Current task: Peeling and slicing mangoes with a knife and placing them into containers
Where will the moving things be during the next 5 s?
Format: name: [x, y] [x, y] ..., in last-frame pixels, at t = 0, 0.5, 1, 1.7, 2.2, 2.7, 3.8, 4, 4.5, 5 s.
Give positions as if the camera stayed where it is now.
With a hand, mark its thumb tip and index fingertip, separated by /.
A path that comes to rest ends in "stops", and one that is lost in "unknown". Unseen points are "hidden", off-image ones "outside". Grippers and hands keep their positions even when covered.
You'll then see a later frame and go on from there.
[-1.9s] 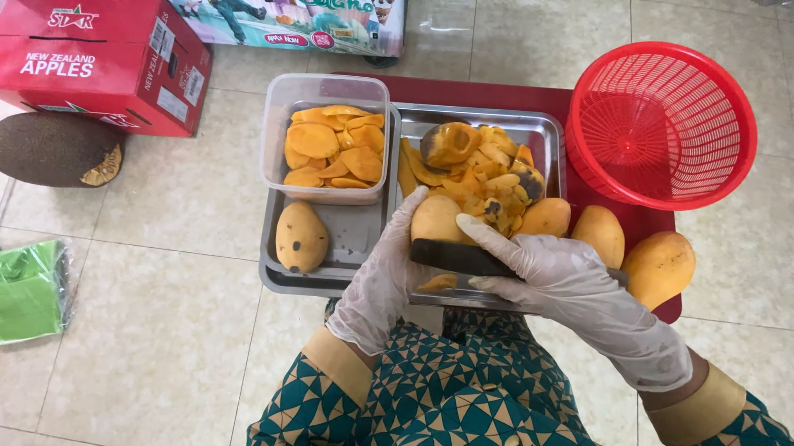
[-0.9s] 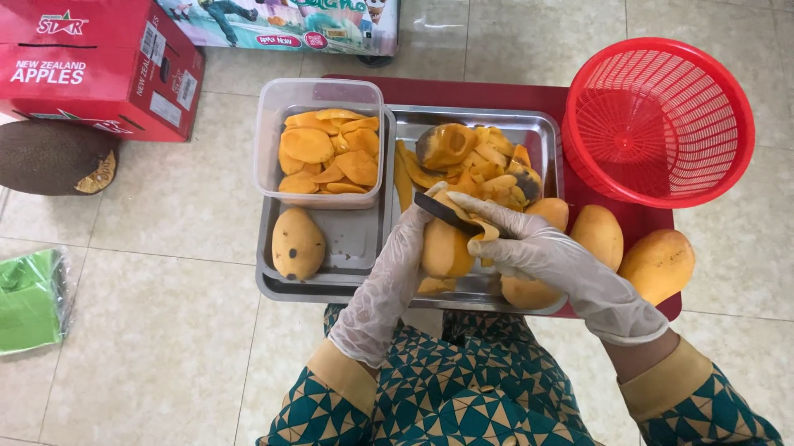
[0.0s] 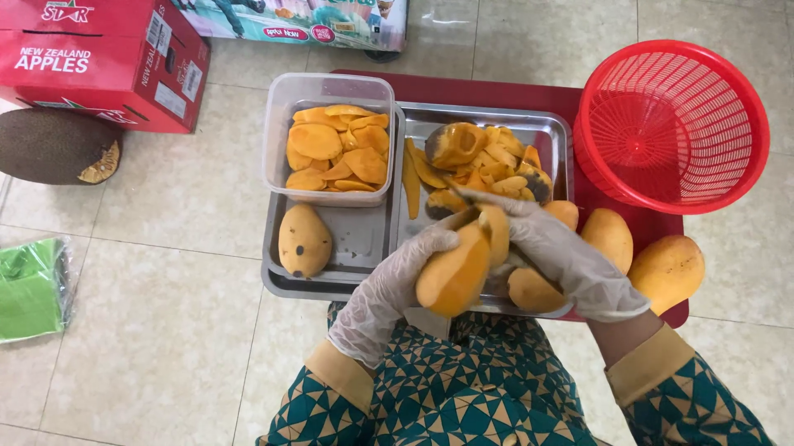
yellow mango: [454, 270] [446, 223] [455, 211] [456, 234] [462, 251] [430, 226] [445, 223] [453, 226] [439, 199] [451, 211]
dark-bladed knife: [478, 208] [517, 170] [490, 246] [484, 217] [512, 240] [493, 237] [484, 212] [481, 198] [488, 229] [506, 194]
left hand: [469, 239]/[481, 210] [432, 183]/[453, 191] [449, 173]/[461, 187] [444, 187]/[447, 182] [455, 223]/[463, 203] [410, 193]/[433, 199] [432, 175]/[434, 168] [439, 193]/[442, 178] [423, 171]/[443, 169] [430, 179]/[455, 179]
right hand: [471, 215]/[459, 183] [523, 202]/[514, 149] [484, 270]/[479, 208] [463, 235]/[463, 182] [483, 208]/[470, 183] [499, 225]/[501, 291] [473, 223]/[468, 174] [489, 211]/[478, 169] [468, 248]/[465, 187] [505, 204]/[496, 167]

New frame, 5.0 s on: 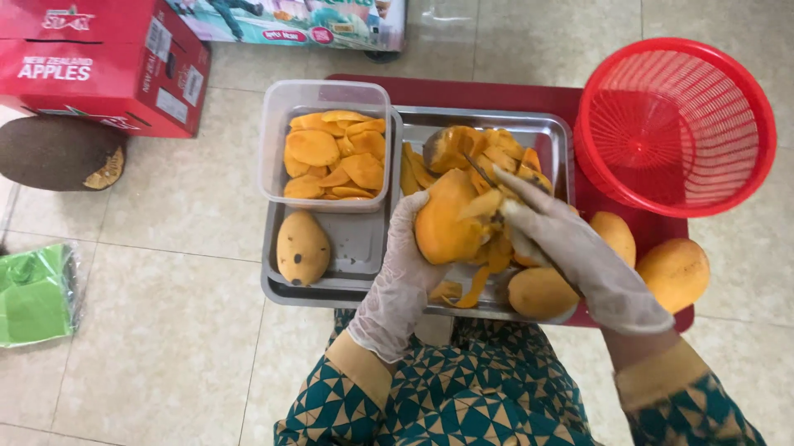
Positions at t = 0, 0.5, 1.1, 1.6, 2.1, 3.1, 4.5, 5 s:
yellow mango: [448, 218] [446, 210] [442, 242] [456, 258] [428, 221] [450, 240] [449, 224] [456, 240]
dark-bladed knife: [502, 201] [493, 239] [484, 210] [508, 235] [477, 269] [506, 243] [483, 238] [504, 240]
left hand: [425, 186]/[451, 185] [424, 186]/[446, 183] [440, 207]/[457, 203] [434, 218]/[467, 219] [412, 193]/[432, 198] [440, 209]/[462, 202] [432, 191]/[449, 192] [442, 214]/[464, 208]
right hand: [502, 212]/[492, 173] [475, 254]/[480, 193] [483, 231]/[470, 185] [514, 195]/[473, 240] [463, 283]/[468, 224] [475, 211]/[467, 218] [470, 256]/[474, 192] [484, 226]/[470, 177]

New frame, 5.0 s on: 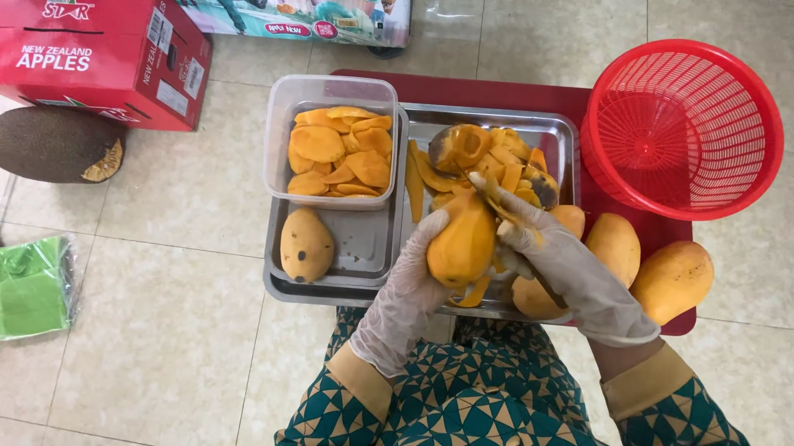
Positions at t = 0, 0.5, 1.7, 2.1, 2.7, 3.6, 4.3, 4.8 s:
yellow mango: [462, 240] [443, 230] [452, 249] [459, 257] [447, 260] [438, 237] [453, 257] [449, 226]
dark-bladed knife: [511, 242] [513, 242] [478, 229] [508, 243] [516, 236] [469, 258] [493, 249] [517, 249]
left hand: [448, 214]/[469, 209] [424, 206]/[450, 207] [436, 222]/[462, 212] [439, 228]/[471, 228] [427, 227]/[469, 228] [424, 212]/[445, 207] [439, 225]/[459, 218] [429, 194]/[456, 197]
right hand: [492, 227]/[477, 178] [534, 212]/[505, 289] [470, 256]/[477, 200] [509, 236]/[481, 215] [523, 199]/[521, 251] [461, 280]/[467, 217] [479, 243]/[472, 207] [511, 233]/[496, 242]

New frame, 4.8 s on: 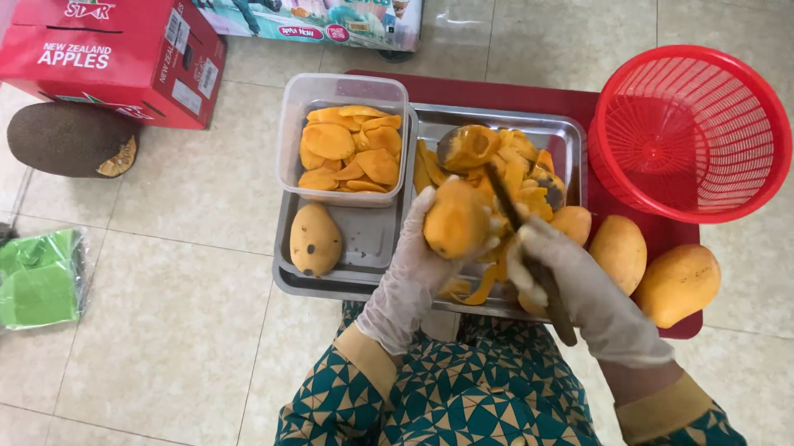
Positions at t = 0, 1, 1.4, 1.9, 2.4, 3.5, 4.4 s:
yellow mango: [457, 219] [451, 217] [458, 235] [470, 241] [461, 215] [453, 231] [462, 256]
dark-bladed knife: [524, 242] [489, 230] [491, 226] [521, 228] [484, 269] [497, 243] [539, 247]
left hand: [438, 186]/[464, 192] [446, 202]/[442, 184] [457, 213]/[456, 183] [457, 219]/[482, 209] [450, 184]/[483, 190] [440, 198]/[461, 193] [444, 226]/[484, 235]
right hand: [518, 226]/[503, 235] [472, 254]/[484, 197] [483, 244]/[488, 198] [518, 198]/[506, 246] [472, 303]/[491, 217] [480, 263]/[486, 203] [518, 230]/[504, 185]

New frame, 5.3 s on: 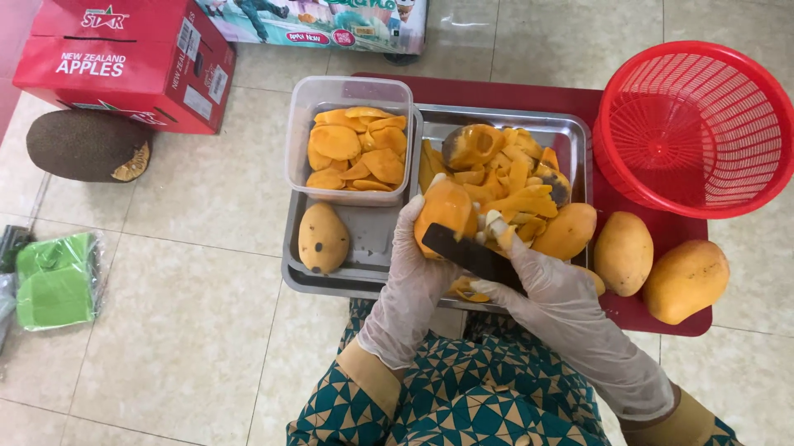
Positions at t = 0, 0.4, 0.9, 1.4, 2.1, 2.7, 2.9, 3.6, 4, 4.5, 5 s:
yellow mango: [444, 216] [447, 221] [454, 238] [460, 248] [438, 219] [420, 215] [410, 219] [417, 221] [427, 222] [422, 228] [431, 235]
dark-bladed knife: [486, 263] [490, 264] [496, 244] [540, 218] [483, 271] [516, 233] [526, 240] [487, 246] [464, 268] [454, 266] [440, 267]
left hand: [421, 195]/[454, 193] [426, 189]/[452, 189] [443, 203]/[461, 201] [451, 232]/[463, 174] [418, 187]/[436, 186] [394, 186]/[409, 187] [378, 198]/[401, 195] [386, 195]/[404, 189] [400, 198]/[420, 195] [392, 201]/[407, 187] [396, 200]/[413, 185]
right hand: [486, 282]/[501, 210] [489, 297]/[501, 223] [485, 269]/[491, 201] [525, 226]/[525, 194] [486, 310]/[497, 238] [490, 249]/[482, 209] [522, 259]/[545, 208] [494, 278]/[472, 201] [465, 297]/[449, 209] [460, 292]/[441, 209] [443, 284]/[425, 198]

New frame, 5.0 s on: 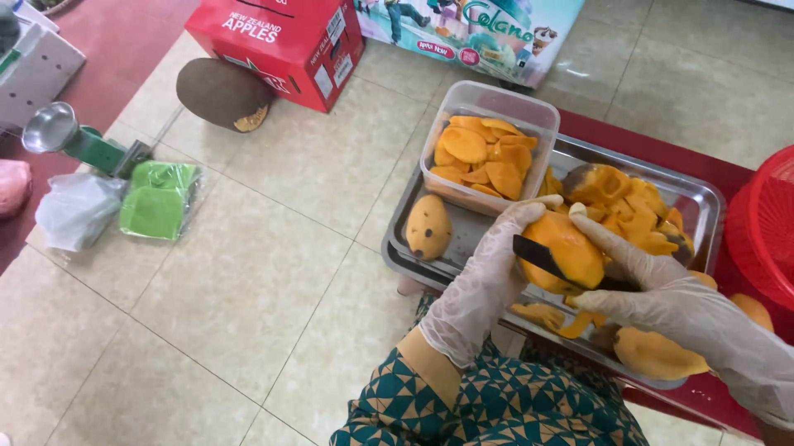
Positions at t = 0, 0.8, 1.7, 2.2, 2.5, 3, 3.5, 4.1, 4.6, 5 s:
yellow mango: [561, 251] [513, 229] [477, 201] [485, 175] [491, 165] [487, 167] [474, 150] [472, 162] [483, 167] [495, 160]
dark-bladed knife: [573, 282] [542, 262] [518, 216] [520, 177] [529, 172] [527, 162] [556, 168] [543, 205] [512, 208] [513, 193]
left hand: [538, 209]/[555, 200] [492, 193]/[531, 182] [456, 166]/[498, 157] [487, 123]/[497, 133] [490, 120]/[501, 125] [478, 132]/[489, 138] [457, 119]/[480, 110] [460, 135]/[467, 120] [469, 138]/[483, 127] [476, 130]/[496, 112]
right hand: [579, 298]/[573, 215] [524, 281]/[533, 200] [509, 236]/[503, 172] [507, 177]/[499, 139] [511, 160]/[504, 135] [508, 143]/[497, 120] [531, 133]/[532, 115] [532, 217]/[526, 152] [504, 221]/[510, 170] [503, 206]/[518, 147]

